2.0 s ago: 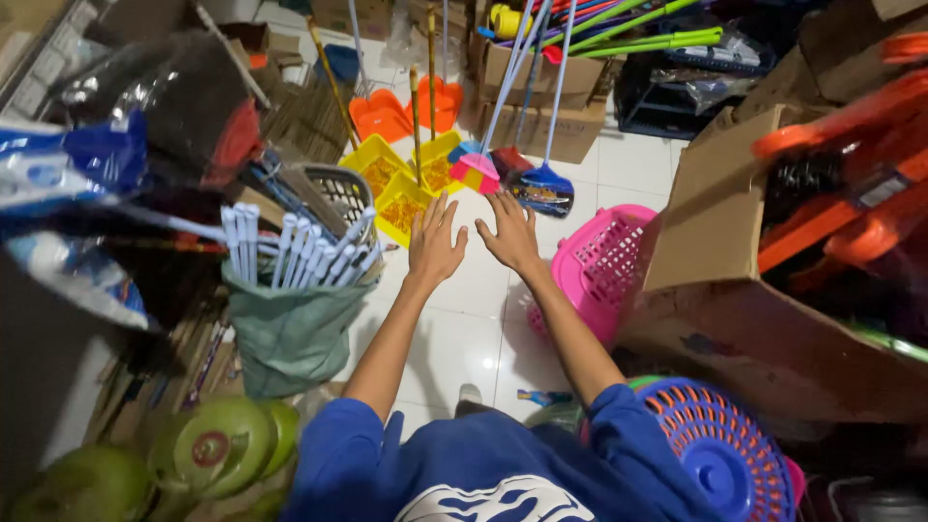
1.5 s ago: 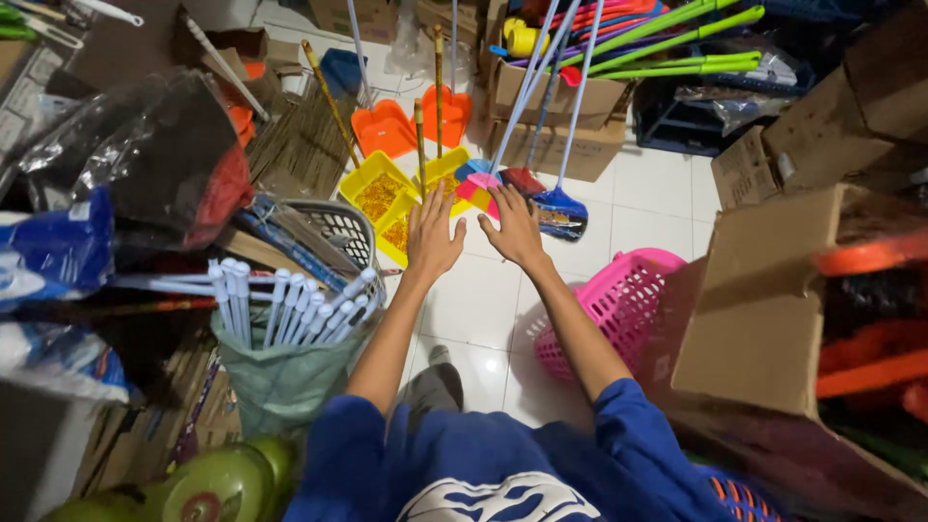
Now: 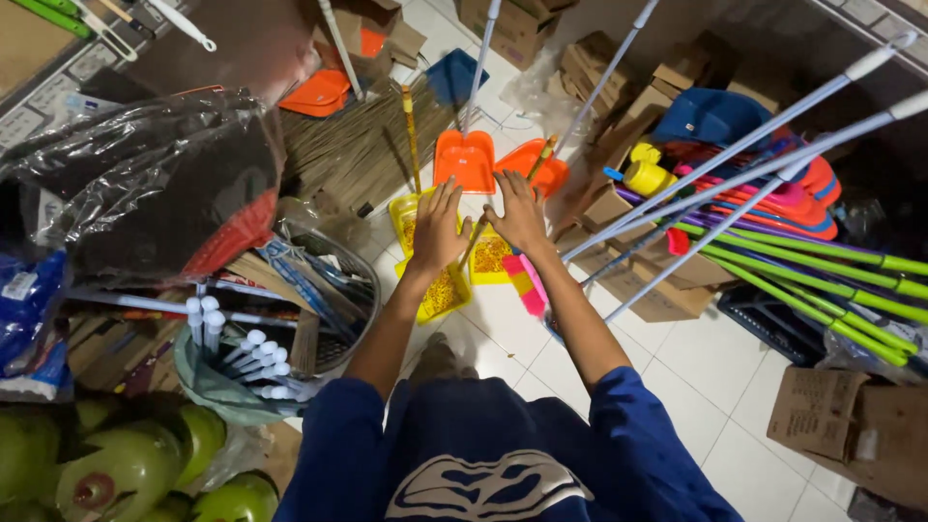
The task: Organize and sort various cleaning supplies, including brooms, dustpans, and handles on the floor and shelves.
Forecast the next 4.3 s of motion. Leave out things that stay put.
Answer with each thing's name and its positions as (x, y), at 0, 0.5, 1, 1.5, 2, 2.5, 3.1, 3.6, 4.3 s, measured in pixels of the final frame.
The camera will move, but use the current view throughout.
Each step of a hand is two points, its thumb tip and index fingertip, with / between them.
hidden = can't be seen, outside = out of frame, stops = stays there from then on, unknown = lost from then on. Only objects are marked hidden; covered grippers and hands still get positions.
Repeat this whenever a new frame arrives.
yellow dustpan with patterned handle: (441, 293) (441, 293) (442, 228) (446, 238) (421, 217) (415, 200) (409, 177) (423, 173) (423, 173)
yellow dustpan with patterned handle: (492, 257) (492, 257) (492, 257) (492, 257) (492, 257) (492, 257) (492, 257) (480, 201) (485, 194)
left hand: (468, 218)/(458, 186) (444, 209)/(436, 177) (439, 198)/(434, 189) (438, 192)/(428, 189) (422, 182)/(413, 158) (418, 161)/(400, 136) (419, 158)/(402, 141) (454, 158)/(437, 138) (474, 159)/(467, 143)
right hand: (484, 210)/(497, 172) (472, 207)/(476, 175) (464, 204)/(464, 205) (438, 176)/(433, 173) (414, 160)/(407, 148) (412, 139)/(395, 125) (422, 123)/(409, 104) (504, 142)/(505, 127) (488, 148)/(487, 143)

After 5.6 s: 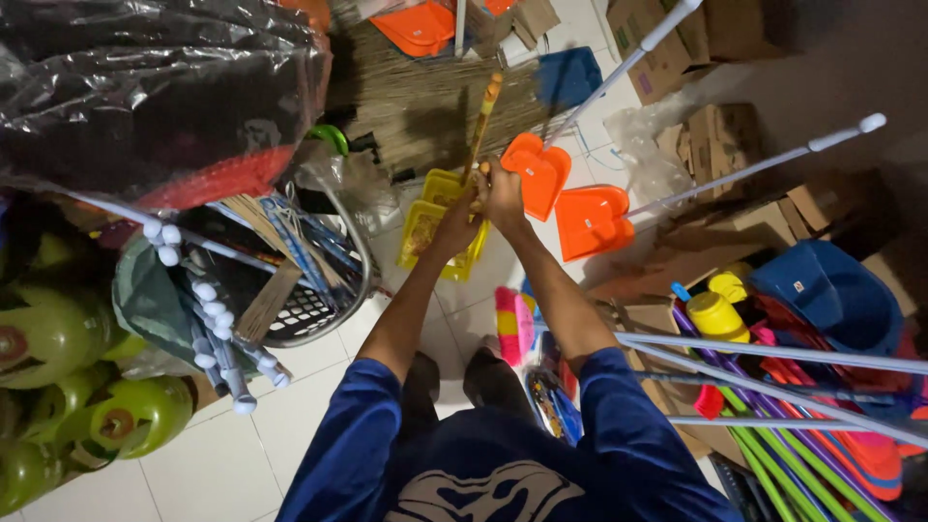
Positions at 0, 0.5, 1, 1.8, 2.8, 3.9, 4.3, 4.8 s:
yellow dustpan with patterned handle: (445, 200) (453, 207) (460, 205) (449, 180) (429, 189) (423, 191) (436, 181) (436, 181)
yellow dustpan with patterned handle: (448, 190) (453, 197) (461, 196) (449, 172) (429, 181) (419, 186) (436, 177) (436, 177)
yellow dustpan with patterned handle: (441, 241) (460, 222) (462, 217) (451, 194) (429, 203) (428, 198) (435, 185) (435, 185)
left hand: (483, 212)/(479, 185) (469, 169)/(472, 134) (478, 172)/(472, 130) (451, 104)/(454, 93) (458, 82)/(448, 66) (473, 90)/(474, 74) (528, 66)/(538, 22) (659, 114)/(682, 83)
right hand: (475, 168)/(480, 164) (482, 139)/(484, 127) (494, 140)/(503, 126) (493, 97)/(500, 79) (458, 75)/(442, 53) (475, 81)/(479, 62) (543, 100)/(550, 74) (666, 115)/(681, 99)

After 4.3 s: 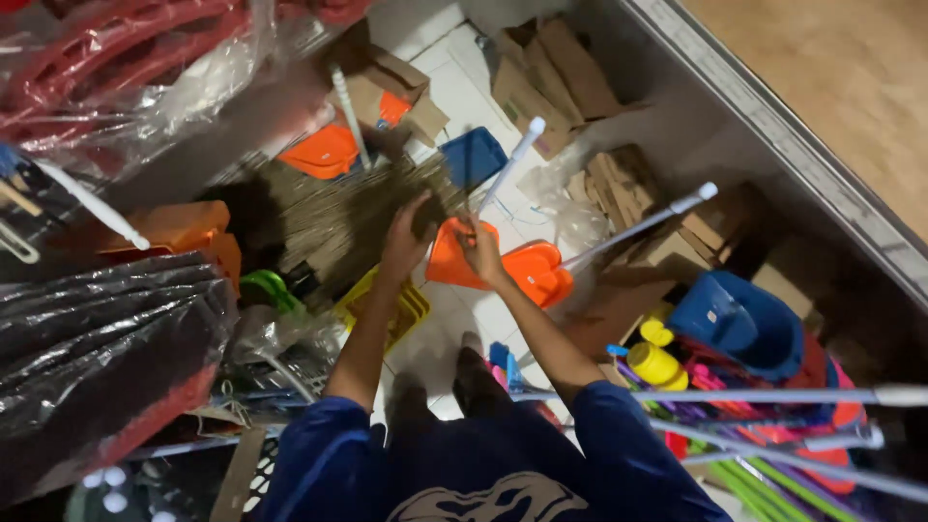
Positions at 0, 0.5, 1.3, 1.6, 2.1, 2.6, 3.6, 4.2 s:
orange dustpan with pale blue handle: (457, 254) (457, 254) (457, 254) (457, 254) (457, 254) (535, 235) (542, 218) (549, 249)
orange dustpan with pale blue handle: (536, 274) (536, 274) (536, 274) (536, 274) (536, 274) (646, 239) (650, 246) (663, 274)
left hand: (433, 224)/(427, 193) (557, 239)/(566, 208) (646, 246)/(658, 219) (656, 218)/(670, 193) (628, 164)/(623, 126) (632, 163)/(642, 146) (685, 132)/(685, 94) (705, 240)/(708, 227)
right hand: (458, 238)/(456, 213) (565, 234)/(573, 215) (660, 250)/(670, 237) (664, 223)/(675, 209) (635, 185)/(650, 169) (720, 227)/(761, 232) (729, 215)/(745, 200) (720, 238)/(735, 226)

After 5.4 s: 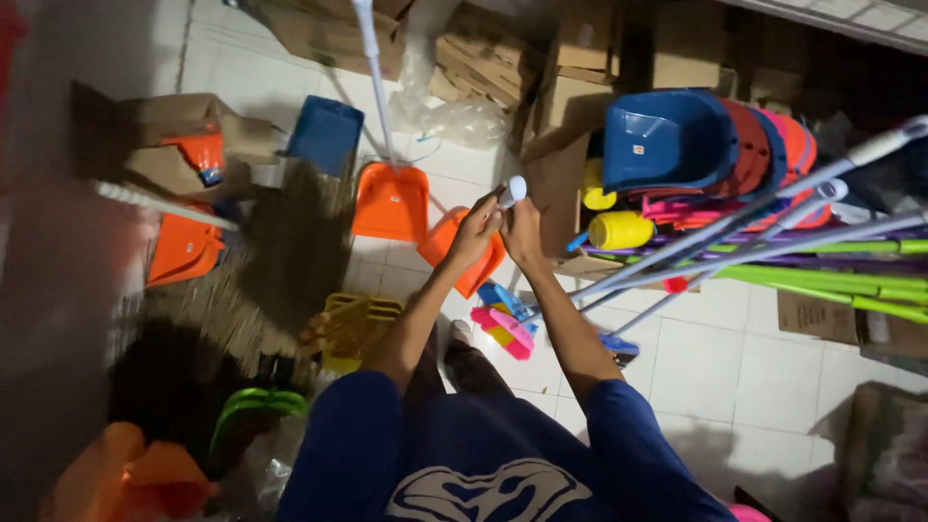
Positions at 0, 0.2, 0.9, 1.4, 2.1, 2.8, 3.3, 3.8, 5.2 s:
orange dustpan with pale blue handle: (461, 251) (465, 266) (483, 294) (473, 292) (452, 308) (424, 328) (423, 354) (340, 359) (331, 198)
left hand: (500, 215)/(501, 188) (521, 229)/(524, 208) (555, 248)/(553, 224) (531, 244)/(530, 231) (524, 254)/(524, 240) (482, 260)/(482, 242) (459, 234)/(450, 216) (358, 151)/(337, 131) (330, 103)/(315, 90)
right hand: (504, 208)/(506, 199) (529, 226)/(533, 210) (545, 250)/(547, 236) (525, 251)/(530, 241) (517, 256)/(523, 252) (478, 264)/(482, 255) (456, 236)/(461, 226) (362, 159)/(358, 143) (329, 113)/(318, 96)

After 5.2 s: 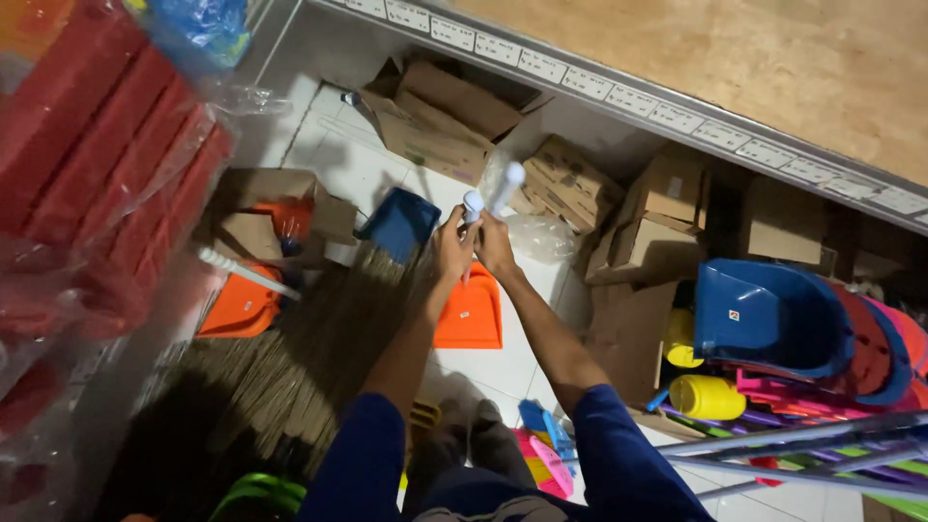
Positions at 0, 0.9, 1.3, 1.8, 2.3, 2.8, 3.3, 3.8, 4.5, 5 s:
orange dustpan with pale blue handle: (467, 300) (466, 287) (468, 275) (470, 271) (467, 279) (465, 278) (456, 272) stops
orange dustpan with pale blue handle: (468, 310) (467, 298) (468, 285) (469, 281) (466, 286) (464, 285) (455, 280) stops
left hand: (481, 219)/(469, 204) (507, 194)/(500, 166) (508, 191)/(513, 167) (526, 161)/(529, 150) (521, 164)/(526, 155) (512, 143)/(517, 136) (493, 175)/(495, 154) (533, 300)/(539, 279) outside/(696, 487) outside
right hand: (474, 224)/(467, 209) (492, 207)/(500, 199) (501, 206)/(501, 187) (505, 191)/(510, 177) (505, 192)/(515, 163) (495, 187)/(520, 159) (499, 197)/(521, 160) (542, 316)/(553, 281) outside outside

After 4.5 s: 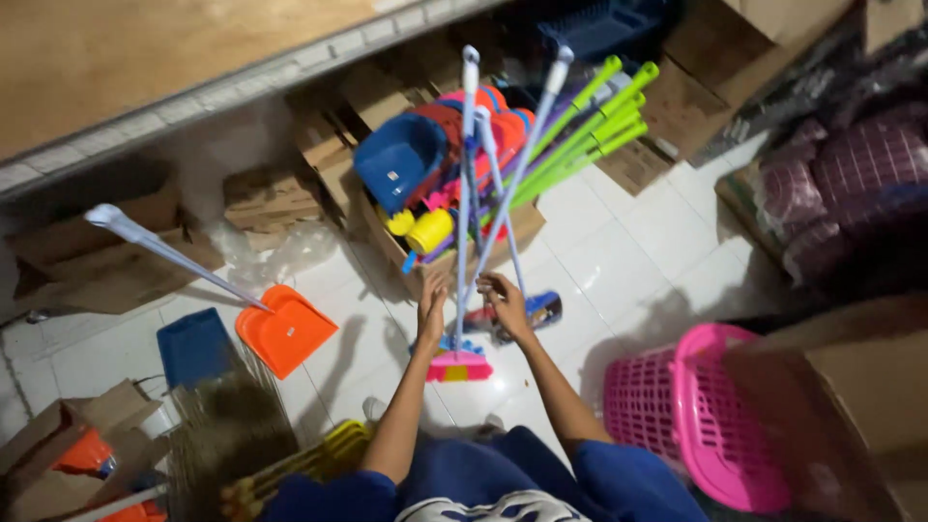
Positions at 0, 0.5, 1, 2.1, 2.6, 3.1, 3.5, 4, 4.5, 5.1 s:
pink broom with pale blue handle: (458, 367) (458, 367) (458, 367) (458, 367) (505, 325) (499, 331) (496, 332) (530, 383) (504, 474) (447, 473)
blue broom with pale blue handle: (461, 345) (461, 345) (461, 345) (484, 294) (492, 295) (478, 302) (465, 350) stops
left hand: (444, 287)/(440, 271) (511, 320)/(504, 301) (500, 287)/(495, 269) (505, 209)/(502, 199) (480, 205)/(464, 179) (458, 205)/(453, 197) (460, 228)/(450, 218) (447, 341)/(439, 337) (407, 514)/(396, 512) outside
right hand: (488, 289)/(482, 273) (571, 312)/(562, 303) (559, 265)/(550, 258) (520, 174)/(522, 159) (518, 169)/(518, 160) (493, 172)/(496, 173) (480, 230)/(474, 233) (461, 345)/(438, 339) (414, 461)/(406, 475) (406, 506)/(401, 517)

